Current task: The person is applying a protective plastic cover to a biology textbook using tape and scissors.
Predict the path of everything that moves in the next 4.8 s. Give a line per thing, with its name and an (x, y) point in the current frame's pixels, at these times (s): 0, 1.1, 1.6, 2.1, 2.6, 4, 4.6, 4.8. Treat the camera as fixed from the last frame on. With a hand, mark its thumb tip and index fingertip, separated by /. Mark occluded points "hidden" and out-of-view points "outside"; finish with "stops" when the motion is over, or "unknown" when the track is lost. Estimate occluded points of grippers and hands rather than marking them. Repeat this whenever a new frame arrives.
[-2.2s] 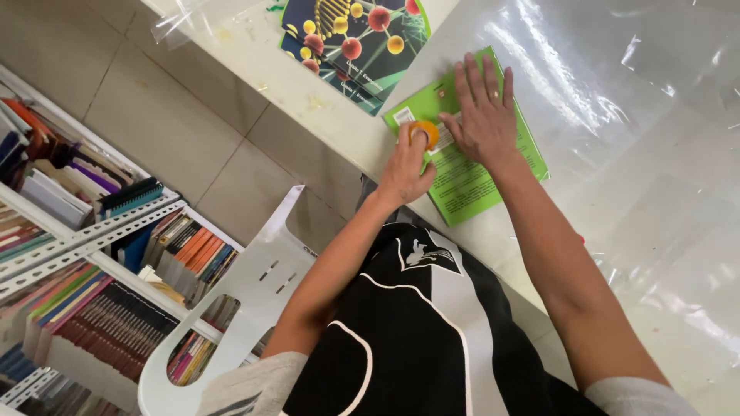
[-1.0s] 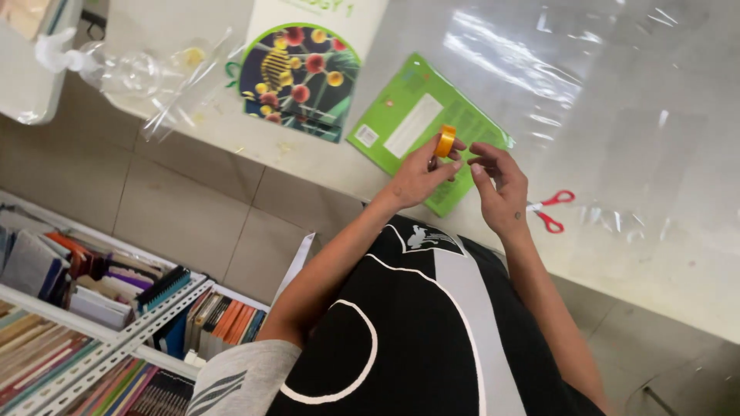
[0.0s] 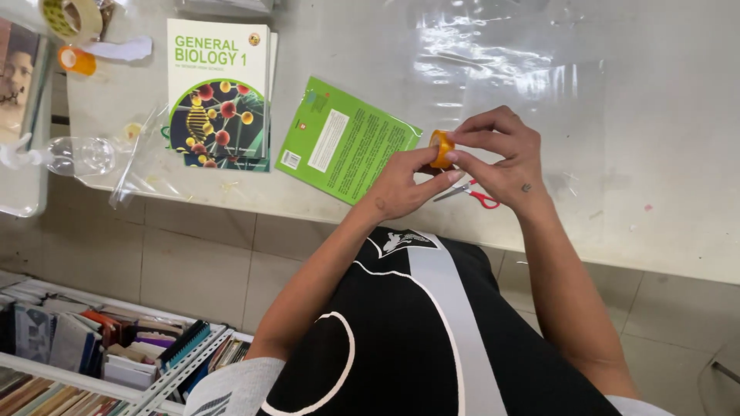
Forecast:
small orange tape roll: (442, 149) (445, 127) (424, 138) (412, 143) (412, 147) (411, 148) (416, 150) (423, 159)
red-handled scissors: (469, 188) (469, 188) (481, 183) (479, 180) (467, 200) (477, 250) (485, 217) (490, 215)
left hand: (455, 177)/(455, 163) (475, 165)/(472, 115) (445, 188)/(452, 140) (434, 187)/(441, 131) (433, 188)/(439, 138) (433, 183)/(436, 137) (434, 188)/(441, 142) (436, 203)/(450, 153)
right hand: (451, 157)/(452, 137) (470, 208)/(472, 196) (493, 195)/(489, 171) (499, 196)/(492, 170) (478, 191)/(476, 180) (490, 258)/(463, 236) (479, 245)/(466, 228) (519, 249)/(483, 231)

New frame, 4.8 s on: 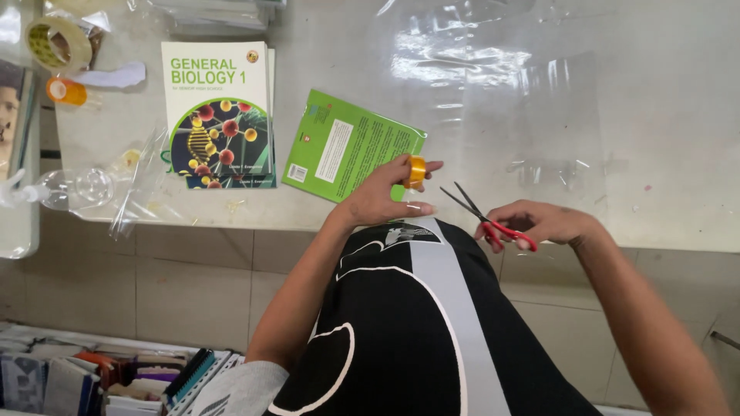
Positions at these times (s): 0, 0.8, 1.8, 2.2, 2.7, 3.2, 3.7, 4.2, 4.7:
green textbook with plastic cover: (353, 150) (353, 150) (353, 150) (353, 150) (381, 159) (385, 171) (398, 169) (377, 176) (388, 181)
small orange tape roll: (415, 172) (425, 187) (381, 172) (423, 161) (420, 140) (433, 132) (411, 223) (392, 253) (398, 244)
red-handled scissors: (486, 222) (469, 224) (464, 180) (484, 186) stops
cut strip of clear tape: hidden hidden (405, 207) (439, 202) (506, 182) (548, 236) (485, 251) (433, 282) (424, 268)
left hand: (431, 215)/(441, 165) (438, 239)/(455, 183) (409, 211)/(393, 157) (443, 208)/(432, 147) (430, 167)/(422, 141) (435, 156)/(434, 137) (401, 235)/(408, 226) (381, 252)/(381, 247) (389, 249)/(391, 243)
right hand: (516, 254)/(480, 238) (508, 246)/(472, 238) (472, 202)/(465, 198) (449, 187)/(432, 194) (522, 174)/(521, 177) (562, 244)/(569, 241) (498, 274)/(510, 262) (444, 296)/(457, 286) (432, 289)/(448, 277)

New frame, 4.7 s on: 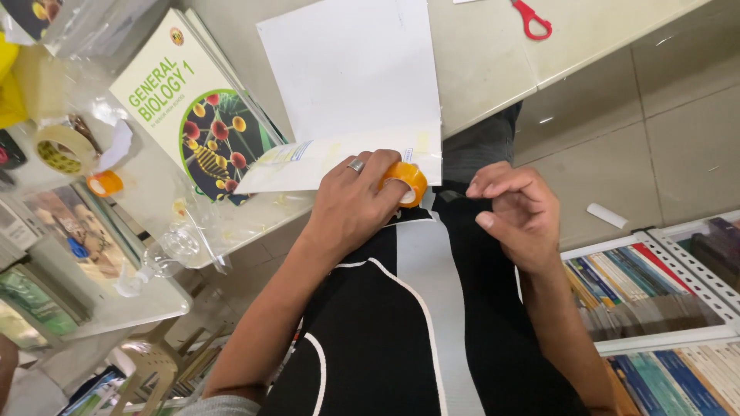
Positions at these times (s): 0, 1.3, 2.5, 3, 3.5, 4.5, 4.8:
green textbook with plastic cover: (353, 110) (355, 108) (339, 74) (355, 86) (349, 86) (352, 95) (363, 79)
small orange tape roll: (406, 184) (412, 208) (396, 80) outside outside (427, 20) (409, 6)
cut strip of clear tape: (456, 194) (462, 183) (500, 143) (595, 161) (555, 121) (521, 174) (566, 215)
left hand: (400, 194)/(395, 189) (407, 207)/(402, 204) (391, 107)/(388, 90) (409, 1)/outside (409, 9)/(395, 1) (415, 43)/(412, 40) outside/(404, 7)
right hand: (479, 216)/(493, 193) (481, 209)/(488, 170) (517, 142)/(527, 123) (591, 165)/(604, 158) (566, 121)/(586, 105) (550, 170)/(554, 155) (603, 220)/(613, 210)

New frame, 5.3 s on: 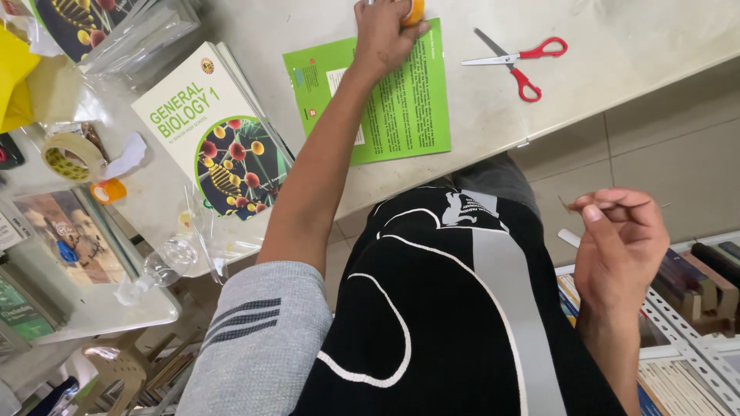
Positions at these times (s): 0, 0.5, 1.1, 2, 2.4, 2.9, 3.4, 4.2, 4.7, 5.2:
green textbook with plastic cover: (375, 95) (382, 92) (375, 112) (374, 114) (377, 109) (371, 116) (375, 122) (376, 125) (373, 118) (379, 116)
small orange tape roll: (412, 10) (429, 166) (426, 209) (423, 213) (410, 197) (417, 213) (420, 218) stops
cut strip of clear tape: (567, 206) (492, 191) (456, 196) (457, 180) (456, 172) (454, 163) (442, 165) (447, 176) (456, 166) (447, 165)
left hand: (427, 22)/(411, 19) (418, 169)/(408, 169) (430, 191)/(435, 186) (426, 190)/(429, 192) (419, 174)/(420, 174) (424, 186)/(419, 197) (426, 191)/(418, 205) (423, 194)/(427, 195) (421, 190)/(422, 197) (426, 190)/(416, 204)
right hand: (590, 208)/(604, 201) (517, 206)/(532, 182) (471, 207)/(476, 185) (466, 190)/(470, 182) (444, 257)/(452, 242) (457, 175)/(468, 159) (449, 167)/(459, 152) (456, 164)/(460, 164) (474, 168)/(479, 161) (470, 163)/(479, 160)

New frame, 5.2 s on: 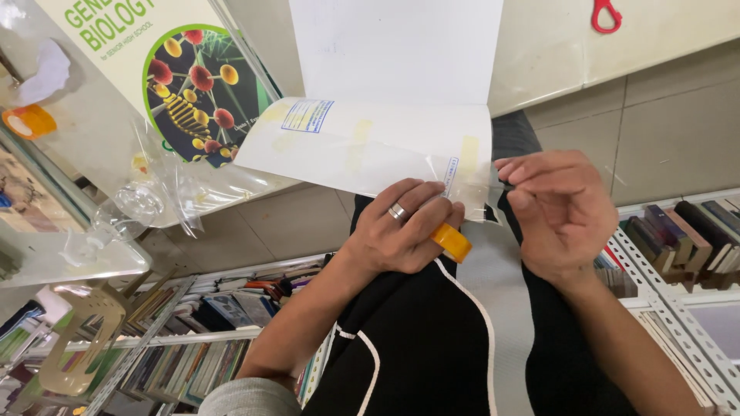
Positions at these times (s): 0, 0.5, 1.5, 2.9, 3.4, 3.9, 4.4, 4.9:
green textbook with plastic cover: (388, 99) (384, 104) (378, 109) (384, 108) (388, 108) (389, 106) (394, 109) (377, 86)
small orange tape roll: (451, 242) (451, 244) (444, 249) (451, 252) (455, 252) (456, 254) (389, 253) (381, 216)
cut strip of clear tape: (486, 180) (485, 165) (470, 183) (470, 171) (471, 168) (471, 179) (477, 166) hidden
left hand: (452, 205)/(440, 224) (444, 214)/(447, 218) (444, 209)/(438, 225) (455, 209)/(441, 227) (456, 211)/(448, 226) (459, 213)/(449, 228) (427, 231)/(414, 225) (404, 202)/(396, 201)
right hand: (519, 184)/(530, 178) (532, 160)/(539, 160) (494, 178)/(506, 151) (483, 159)/(485, 163) (484, 158)/(487, 160) (485, 167)/(493, 157) (487, 159)/(497, 136) (502, 69)/outside

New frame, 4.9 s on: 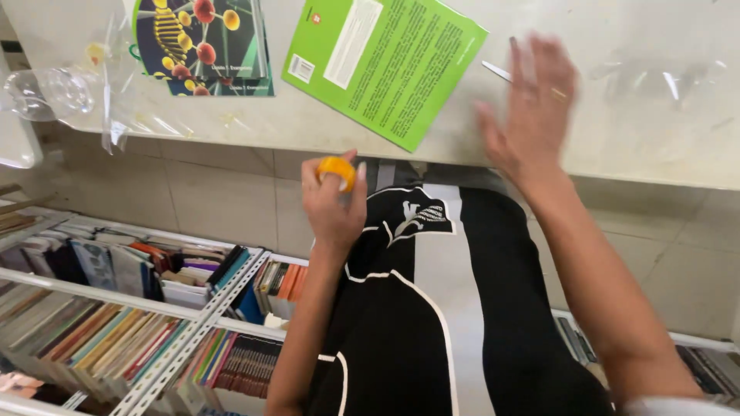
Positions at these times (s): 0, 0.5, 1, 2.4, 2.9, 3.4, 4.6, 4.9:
green textbook with plastic cover: (385, 60) (368, 42) (360, 60) (335, 123) (346, 127) (346, 128) (355, 129) (353, 135)
small orange tape roll: (335, 174) (340, 170) (309, 148) (322, 211) (324, 209) (326, 209) (328, 210) (328, 216)
cut strip of clear tape: hidden hidden hidden (379, 187) (370, 195) (372, 201) (389, 186) (389, 188)
left hand: (360, 172)/(354, 168) (358, 174)/(352, 164) (337, 153)/(331, 141) (344, 205)/(343, 194) (342, 205)/(347, 191) (345, 207)/(346, 191) (346, 208)/(348, 193) (346, 214)/(349, 197)
right hand: (480, 102)/(517, 47) (436, 71)/(460, 11) (461, 81)/(473, 70) (392, 184)/(384, 161) (376, 199)/(362, 185) (375, 206)/(369, 185) (403, 181)/(402, 164) (410, 180)/(409, 167)

